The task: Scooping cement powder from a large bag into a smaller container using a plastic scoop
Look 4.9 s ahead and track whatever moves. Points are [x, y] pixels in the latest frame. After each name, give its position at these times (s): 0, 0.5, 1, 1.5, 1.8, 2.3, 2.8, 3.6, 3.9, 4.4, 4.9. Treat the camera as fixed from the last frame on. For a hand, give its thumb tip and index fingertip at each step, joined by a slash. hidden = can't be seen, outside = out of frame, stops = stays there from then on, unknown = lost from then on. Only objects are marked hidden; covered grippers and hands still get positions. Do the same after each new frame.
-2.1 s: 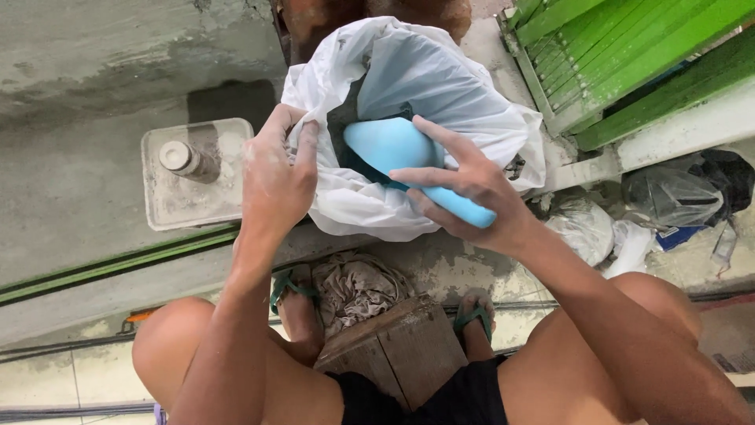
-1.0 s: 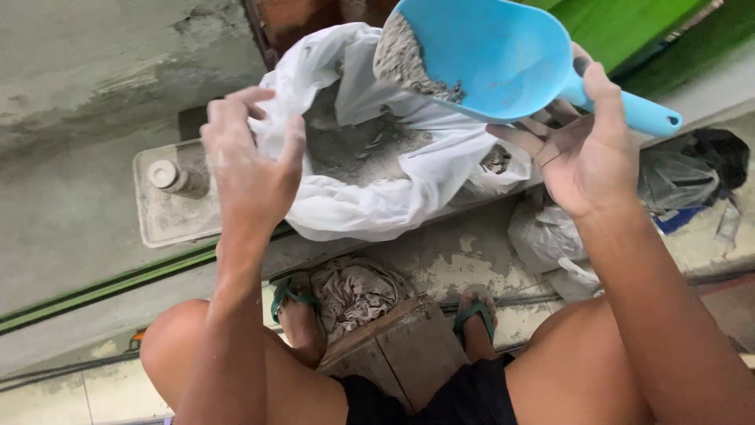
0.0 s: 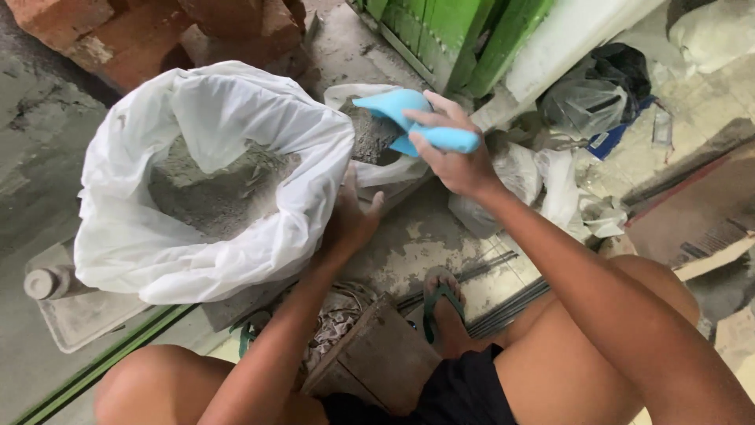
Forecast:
light blue plastic scoop: [407, 116] [418, 95] [429, 75] [427, 48] [388, 47] [221, 180] [192, 200] [200, 187] [188, 206] [218, 167] [265, 96]
left hand: [383, 192]/[350, 161] [352, 169]/[351, 177] [346, 163]/[336, 159] [368, 192]/[370, 190] [354, 279]/[369, 253] [114, 237]/[107, 232] [102, 246]/[137, 232] [106, 233]/[133, 239] [99, 235]/[127, 233] [111, 228]/[138, 227] [101, 215]/[92, 198]
right hand: [417, 131]/[410, 110] [421, 126]/[407, 107] [435, 90]/[432, 59] [463, 46]/[462, 13] [455, 53]/[442, 13] [262, 208]/[229, 190] [229, 220]/[200, 213] [216, 172]/[200, 156] [205, 214]/[189, 202] [239, 148]/[235, 130] [320, 85]/[310, 67]

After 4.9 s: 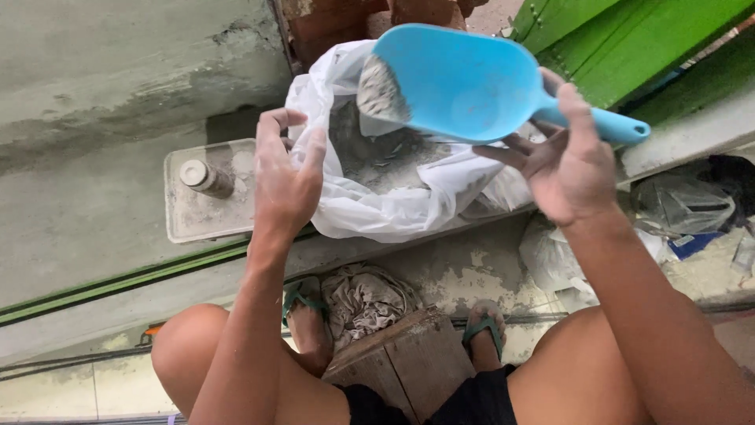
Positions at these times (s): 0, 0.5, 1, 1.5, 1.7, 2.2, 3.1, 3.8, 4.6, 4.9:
light blue plastic scoop: [490, 89] [666, 117] [582, 140] [529, 150] [534, 150] [566, 147] [520, 133] [552, 138] [534, 150] [534, 159]
left hand: [316, 134]/[305, 120] [535, 194]/[542, 168] [494, 201]/[478, 168] [488, 213]/[471, 195] [498, 210]/[481, 179] [503, 210]/[482, 174] [490, 269]/[462, 209] [506, 275]/[461, 239] [480, 172]/[462, 164] [475, 175]/[458, 171]
right hand: [565, 94]/[532, 78] outside/[720, 125] [591, 150]/[593, 132] [541, 154]/[539, 142] [557, 149]/[551, 141] [623, 148]/[605, 140] [596, 136]/[578, 108] [585, 174]/[623, 127] [530, 158]/[532, 140] [571, 161]/[569, 149]

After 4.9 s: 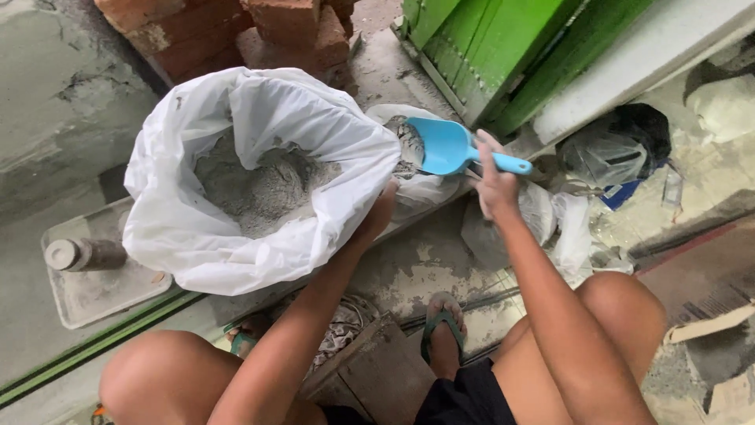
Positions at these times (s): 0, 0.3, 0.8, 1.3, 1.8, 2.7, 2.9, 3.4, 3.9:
light blue plastic scoop: [451, 146] [468, 141] [511, 117] [395, 101] [293, 165] [417, 85] [503, 86] [440, 151] [451, 151]
left hand: [396, 175]/[381, 172] [398, 192]/[385, 191] [419, 185]/[432, 190] [202, 167]/[253, 141] [178, 207]/[143, 177] [364, 281]/[378, 276] [433, 272]/[421, 243] [414, 161]/[361, 150] [391, 174]/[354, 166]
right hand: [483, 143]/[482, 129] [517, 145]/[506, 134] [592, 119]/[560, 110] [493, 95]/[453, 74] [321, 183]/[310, 146] [508, 119]/[496, 79] [571, 116]/[567, 89] [448, 153]/[450, 130] [483, 144]/[474, 139]

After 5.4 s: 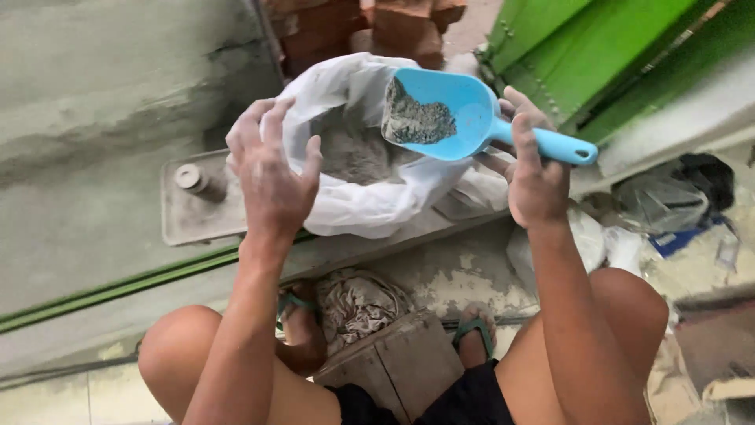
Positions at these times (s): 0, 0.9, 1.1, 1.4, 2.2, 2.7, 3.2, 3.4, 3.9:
light blue plastic scoop: [462, 118] [429, 97] [486, 90] [574, 119] [499, 148] [503, 133] [495, 151] [507, 154] [508, 170]
left hand: [316, 143]/[294, 105] [277, 136]/[240, 93] [309, 114]/[282, 68] [518, 221]/[512, 191] [460, 163]/[437, 143] [467, 192]/[482, 174] [427, 217]/[428, 213] [431, 208]/[430, 207] [442, 205]/[434, 213]
right hand: [525, 118]/[512, 94] [493, 130]/[498, 84] [580, 110]/[560, 85] [632, 131]/[627, 127] [502, 156]/[508, 133] [500, 151]/[498, 132] [497, 150]/[507, 141] [522, 151]/[523, 139] [544, 178]/[535, 187]

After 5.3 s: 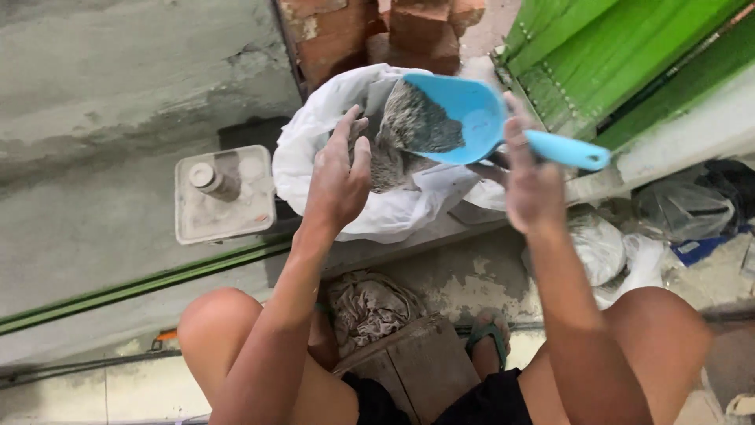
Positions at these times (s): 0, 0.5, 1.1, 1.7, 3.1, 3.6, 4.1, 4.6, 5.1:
light blue plastic scoop: [466, 123] [397, 133] [572, 108] [538, 157] [514, 149] [525, 157] [550, 165] [554, 170] [573, 152]
left hand: [361, 141]/[357, 108] [332, 148]/[339, 109] [447, 178]/[461, 137] [490, 203]/[468, 211] [444, 205]/[441, 202] [463, 201]/[457, 194] [475, 206]/[466, 185] [466, 208]/[453, 192] [482, 213]/[462, 198]
right hand: [516, 120]/[515, 97] [402, 172]/[400, 133] [633, 125]/[637, 99] [538, 166]/[554, 141] [529, 148]/[529, 139] [555, 156]/[549, 158] [596, 167]/[581, 165] [603, 171]/[585, 170] [624, 151]/[602, 153]

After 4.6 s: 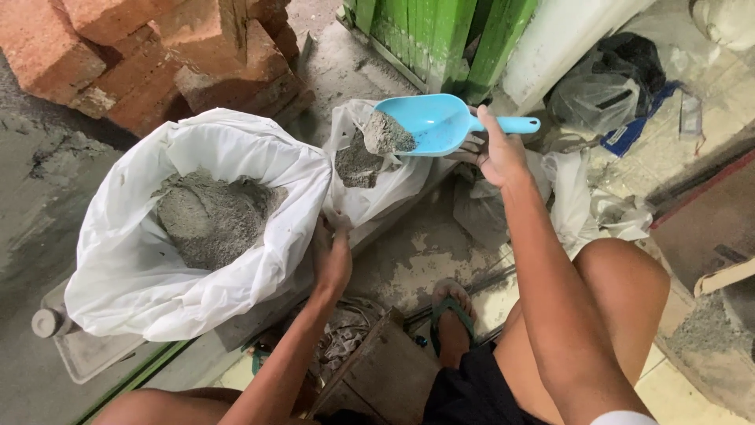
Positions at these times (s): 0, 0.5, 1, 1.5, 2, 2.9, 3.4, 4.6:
light blue plastic scoop: [439, 125] [436, 107] [374, 145] [423, 99] [456, 66] [451, 57] [399, 117] [434, 93]
left hand: [348, 219]/[335, 203] [355, 227]/[337, 213] [348, 211]/[339, 204] [385, 231]/[368, 200] [381, 161]/[387, 165] [416, 140]/[410, 134] [360, 229]/[368, 209] [382, 141]/[389, 132]
right hand: [483, 108]/[471, 110] [480, 89]/[468, 94] [382, 157]/[377, 133] [438, 104]/[438, 69] [503, 59]/[498, 35] [496, 49]/[491, 25] [426, 99]/[416, 84] [450, 95]/[448, 66]

